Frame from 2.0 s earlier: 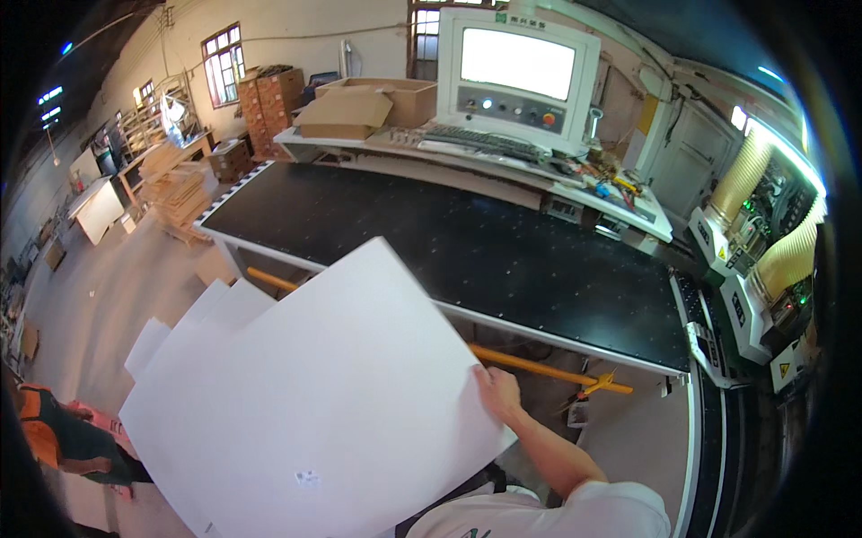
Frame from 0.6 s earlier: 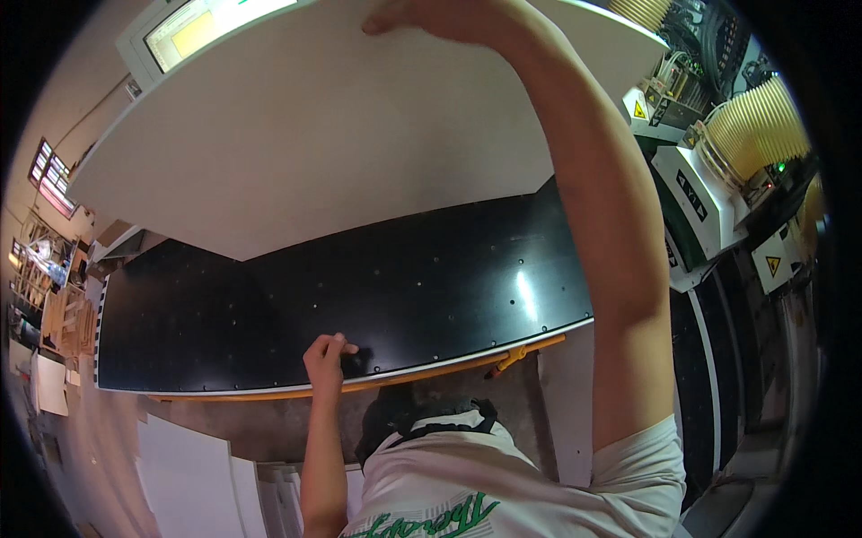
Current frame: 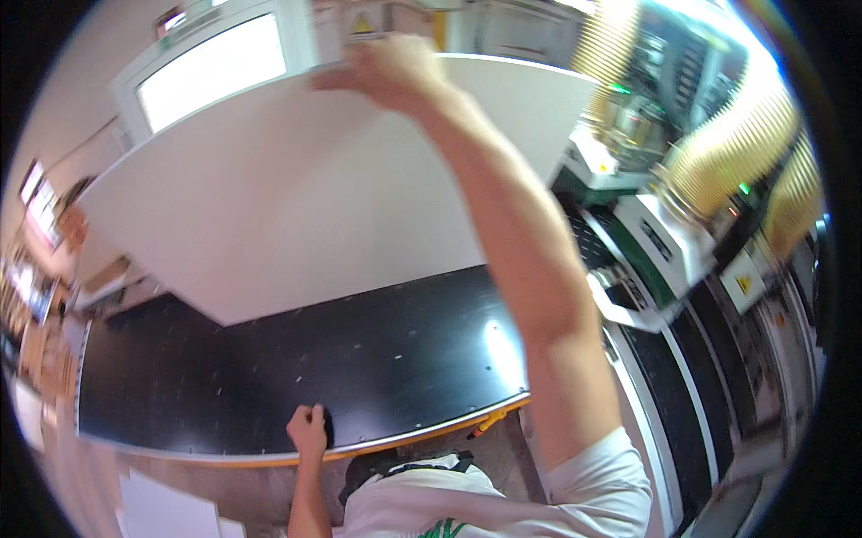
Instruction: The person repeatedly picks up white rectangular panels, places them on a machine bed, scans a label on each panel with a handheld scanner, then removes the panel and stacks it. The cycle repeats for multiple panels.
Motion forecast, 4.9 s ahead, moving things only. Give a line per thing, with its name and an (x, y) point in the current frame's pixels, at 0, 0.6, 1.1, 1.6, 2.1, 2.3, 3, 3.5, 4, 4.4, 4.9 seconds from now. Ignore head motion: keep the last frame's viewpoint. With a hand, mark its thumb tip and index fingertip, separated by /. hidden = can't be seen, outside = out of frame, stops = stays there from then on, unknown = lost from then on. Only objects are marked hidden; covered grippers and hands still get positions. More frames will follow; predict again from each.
white rectangular panel with label: (343, 188) (339, 182) (344, 214) (395, 347) (428, 304) (439, 299) (469, 296) (468, 291) (522, 273) stops
yellow air blow gun: (490, 421) (490, 421) (490, 421) (490, 421) (490, 421) (490, 421) (490, 421) (490, 421) (490, 421) (519, 398) (373, 442)
left hand: (318, 404)/(316, 416) (333, 402)/(329, 411) (222, 408)/(231, 409) (227, 461)/(244, 464) (320, 438)/(291, 432) (334, 433)/(300, 426) (382, 425)/(347, 419) (382, 419)/(350, 413) (335, 398)/(318, 399) (261, 388)/(259, 401) (255, 388)/(258, 400)
right hand: (320, 88)/(367, 76) (357, 62)/(391, 41) (464, 171)/(489, 130) (493, 409)/(492, 397) (439, 407)/(456, 362) (453, 400)/(470, 353) (496, 390)/(511, 341) (550, 396)/(562, 387) (519, 413)/(515, 412) (492, 430)/(489, 436) (354, 467)/(352, 472)

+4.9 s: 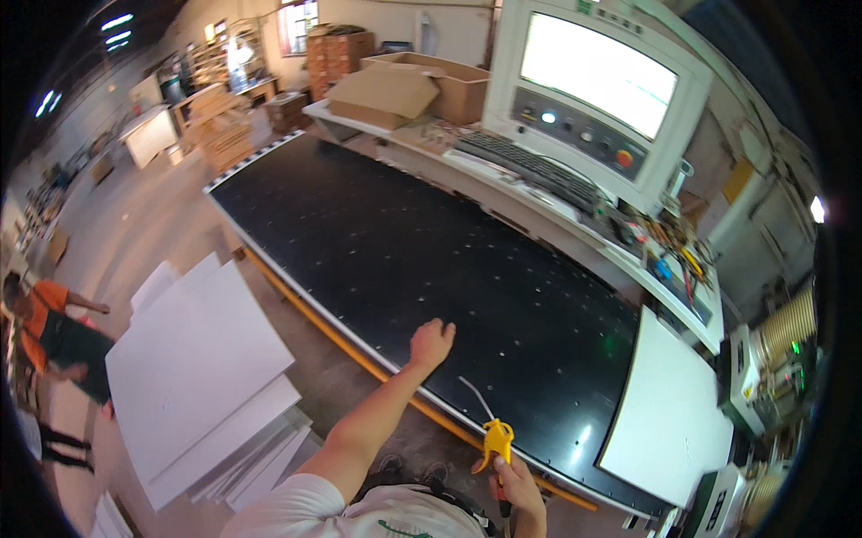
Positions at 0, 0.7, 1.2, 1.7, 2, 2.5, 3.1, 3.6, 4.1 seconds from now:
yellow air blow gun: (497, 441) (599, 533) outside (610, 524) (598, 516) (512, 481) (536, 470) (601, 503) (608, 514)
left hand: (453, 324)/(441, 333) (442, 318)/(430, 324) (439, 317)/(427, 322) (442, 318)/(430, 324) (442, 321)/(431, 327) stops
right hand: (499, 456)/(485, 455) (595, 537)/(577, 530) outside (609, 531)/(590, 523) (597, 521)/(573, 521) (522, 490)/(492, 501) (541, 478)/(518, 486) (598, 504)/(585, 498) (603, 516)/(588, 512)

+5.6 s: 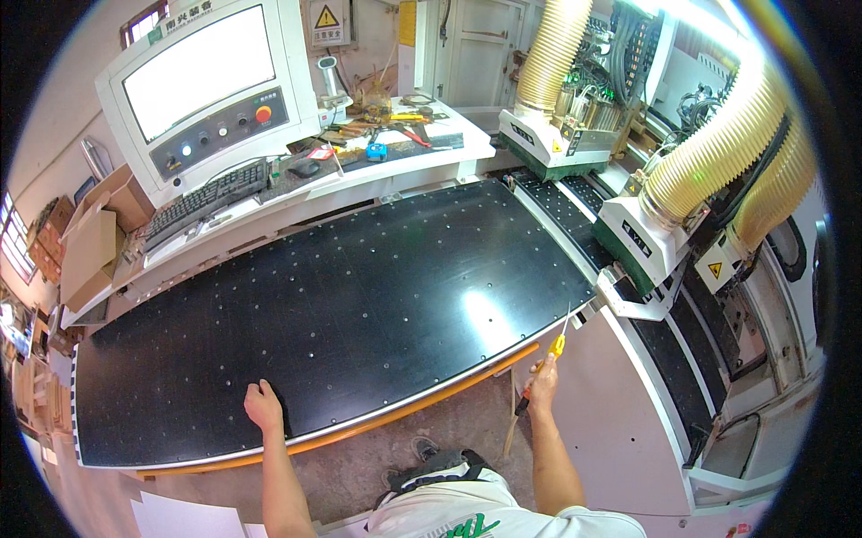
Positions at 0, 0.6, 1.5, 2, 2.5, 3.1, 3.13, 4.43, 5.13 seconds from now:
yellow air blow gun: (555, 348) (557, 349) (526, 376) (526, 373) (581, 359) (521, 278) (520, 278) (534, 281) (618, 272)
left hand: (262, 380)/(262, 393) (262, 380)/(263, 394) (261, 379)/(262, 393) (259, 379)/(259, 390) (255, 382)/(255, 393) (252, 407)/(250, 418) stops
right hand: (554, 355)/(538, 364) (553, 355)/(539, 365) (532, 382)/(517, 402) (535, 384)/(516, 399) (568, 362)/(567, 362) (512, 303)/(508, 286) (511, 303)/(507, 285) (520, 305)/(519, 289) (615, 290)/(621, 284)

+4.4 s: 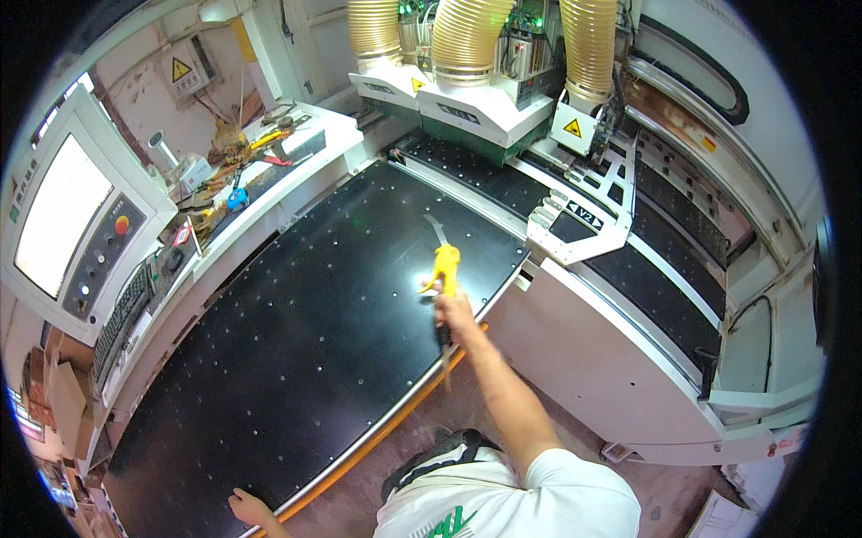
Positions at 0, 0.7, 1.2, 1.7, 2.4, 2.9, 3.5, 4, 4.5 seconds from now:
yellow air blow gun: (446, 265) (553, 206) stops
right hand: (437, 301)/(433, 280) (557, 229)/(562, 219) (556, 224)/(560, 218) (556, 224)/(560, 218) (555, 226)/(559, 218) (555, 227)/(560, 216) (556, 228)/(561, 218) (560, 222)/(564, 211) (560, 222)/(564, 212)

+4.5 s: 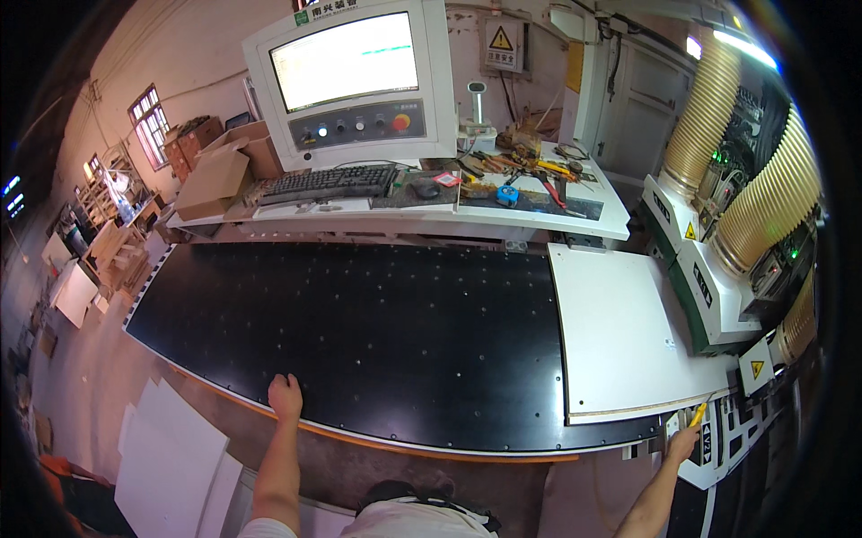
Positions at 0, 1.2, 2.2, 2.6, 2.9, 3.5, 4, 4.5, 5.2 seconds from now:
white rectangular panel with label: (626, 334) (626, 334) (535, 350) (490, 336) (489, 357) (402, 487) outside hidden hidden
yellow air blow gun: (698, 416) outside hidden hidden hidden hidden hidden hidden hidden
left hand: (290, 375)/(287, 385) (419, 361)/(409, 370) (451, 423)/(446, 413) (415, 418)/(406, 406) (385, 443)/(372, 435) outside unknown
right hand: (688, 431)/(696, 427) outside/(617, 537) (600, 462)/(606, 462) (632, 363)/(646, 359) (624, 421)/(644, 417) outside unknown

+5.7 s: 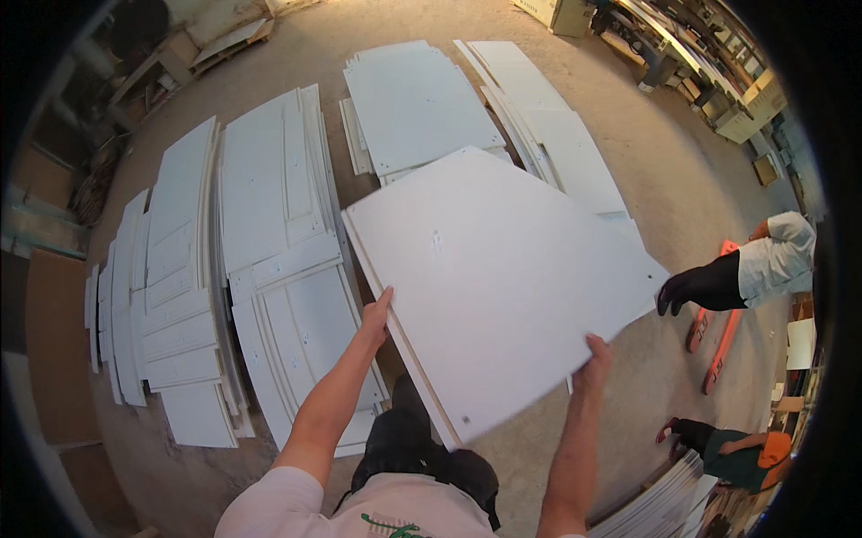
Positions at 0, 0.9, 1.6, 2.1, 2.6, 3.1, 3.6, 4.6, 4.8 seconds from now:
white rectangular panel with label: (498, 276) (522, 326) (522, 326) (522, 326) (522, 326) (522, 326) (522, 326) hidden hidden
left hand: (390, 289)/(398, 298) (453, 423)/(467, 413) outside outside outside outside/(651, 537) outside/(626, 536) outside outside
right hand: (590, 339)/(593, 321) (492, 451)/(496, 424) outside outside outside outside outside outside outside

